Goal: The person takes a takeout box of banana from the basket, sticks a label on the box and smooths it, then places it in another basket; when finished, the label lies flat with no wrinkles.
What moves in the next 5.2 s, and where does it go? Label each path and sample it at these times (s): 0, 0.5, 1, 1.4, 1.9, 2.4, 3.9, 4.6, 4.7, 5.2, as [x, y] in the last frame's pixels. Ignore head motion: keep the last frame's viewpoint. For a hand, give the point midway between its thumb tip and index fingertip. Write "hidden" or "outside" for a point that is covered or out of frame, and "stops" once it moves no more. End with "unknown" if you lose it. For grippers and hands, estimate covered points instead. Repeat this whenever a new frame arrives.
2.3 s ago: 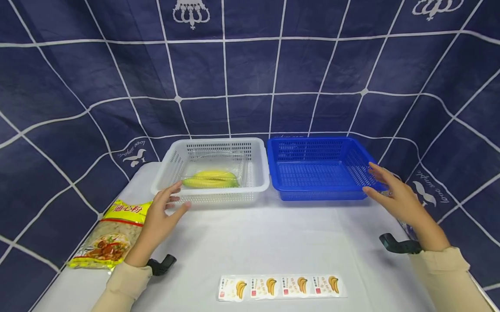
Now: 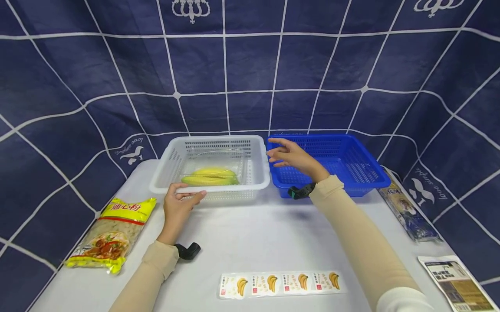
clear plastic takeout box of bananas: [213, 167] [213, 167] [213, 167] [213, 167] [213, 167] [210, 167] [234, 151] [268, 180] [272, 183] [283, 203]
right hand: [267, 146] [251, 149] [240, 151] [234, 156] [233, 158] [225, 153] [266, 139] [300, 166] [305, 170] [317, 190]

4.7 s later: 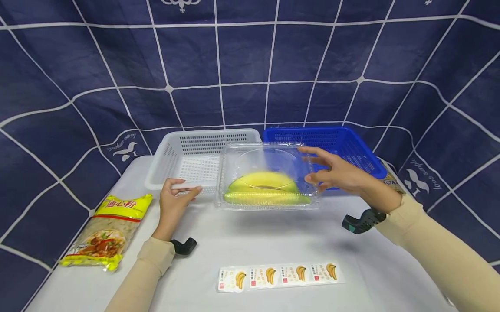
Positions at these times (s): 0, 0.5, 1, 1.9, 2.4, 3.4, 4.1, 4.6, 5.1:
clear plastic takeout box of bananas: [267, 178] [279, 197] [284, 216] [279, 217] stops
white backing strip of banana labels: [280, 276] [280, 276] [280, 276] [280, 276] [280, 276] [280, 276] [280, 276] [280, 276] [258, 282]
left hand: [186, 186] [186, 185] [186, 184] [185, 184] [185, 182] [210, 247] [212, 286] [209, 292] [210, 293]
right hand: [300, 164] [313, 184] [315, 201] [306, 204] [308, 200] [303, 214] [279, 254] [265, 268] [252, 283]

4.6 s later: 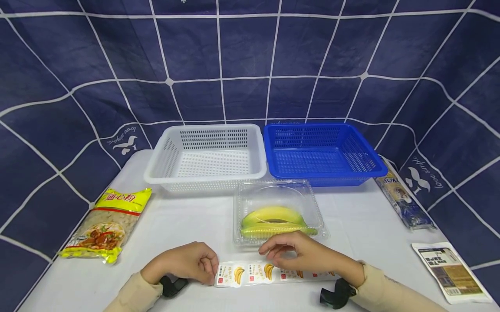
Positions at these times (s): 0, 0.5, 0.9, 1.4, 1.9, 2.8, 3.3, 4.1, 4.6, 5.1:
white banana sticker label: [232, 275] [232, 275] [236, 271] [242, 272] [243, 275] [259, 267] [261, 264] [278, 222] [280, 207] [279, 200]
white backing strip of banana labels: [279, 274] [257, 277] [230, 276] [318, 263] [319, 261] [278, 277] [282, 273] stops
left hand: [207, 287] [209, 288] [218, 282] [232, 280] [228, 285] [212, 282] [216, 245] [225, 203] [233, 198] [239, 203]
right hand: [264, 264] [250, 279] [241, 282] [240, 286] [248, 281] [267, 270] [272, 263] [276, 224] [281, 202] [279, 194]

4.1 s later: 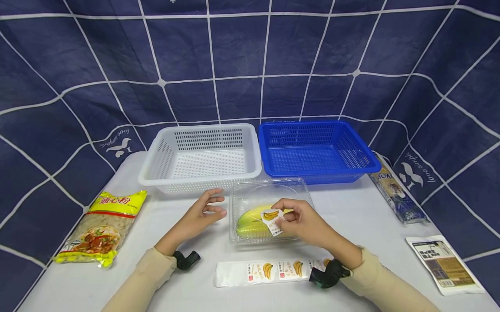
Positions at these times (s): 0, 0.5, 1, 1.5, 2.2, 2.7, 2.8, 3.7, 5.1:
white banana sticker label: [273, 221] [275, 205] [274, 199] [273, 200] [273, 201] [273, 201] [274, 201] [273, 201] [273, 205]
left hand: [220, 203] [228, 198] [234, 202] [235, 204] [235, 204] [235, 205] [235, 204] [235, 204] [235, 208]
right hand: [271, 222] [276, 200] [274, 193] [272, 194] [272, 196] [270, 204] [269, 204] [273, 202] [374, 157]

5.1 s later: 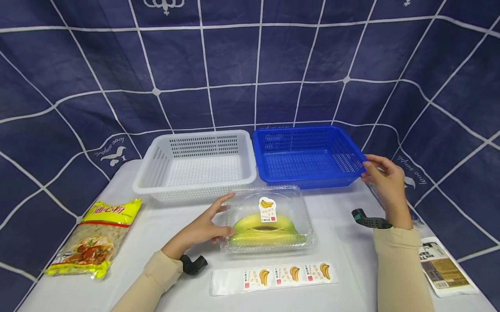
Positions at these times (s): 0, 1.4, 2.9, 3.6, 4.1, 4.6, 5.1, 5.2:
clear plastic takeout box of bananas: [267, 218] [266, 222] [290, 157] [306, 137] [305, 144] [305, 151] stops
white banana sticker label: [268, 210] [268, 211] [286, 146] [303, 126] [304, 133] [304, 141] [305, 146] [305, 146]
left hand: [230, 214] [227, 220] [245, 152] [268, 129] [275, 133] [278, 141] stops
right hand: [366, 160] [375, 169] stops

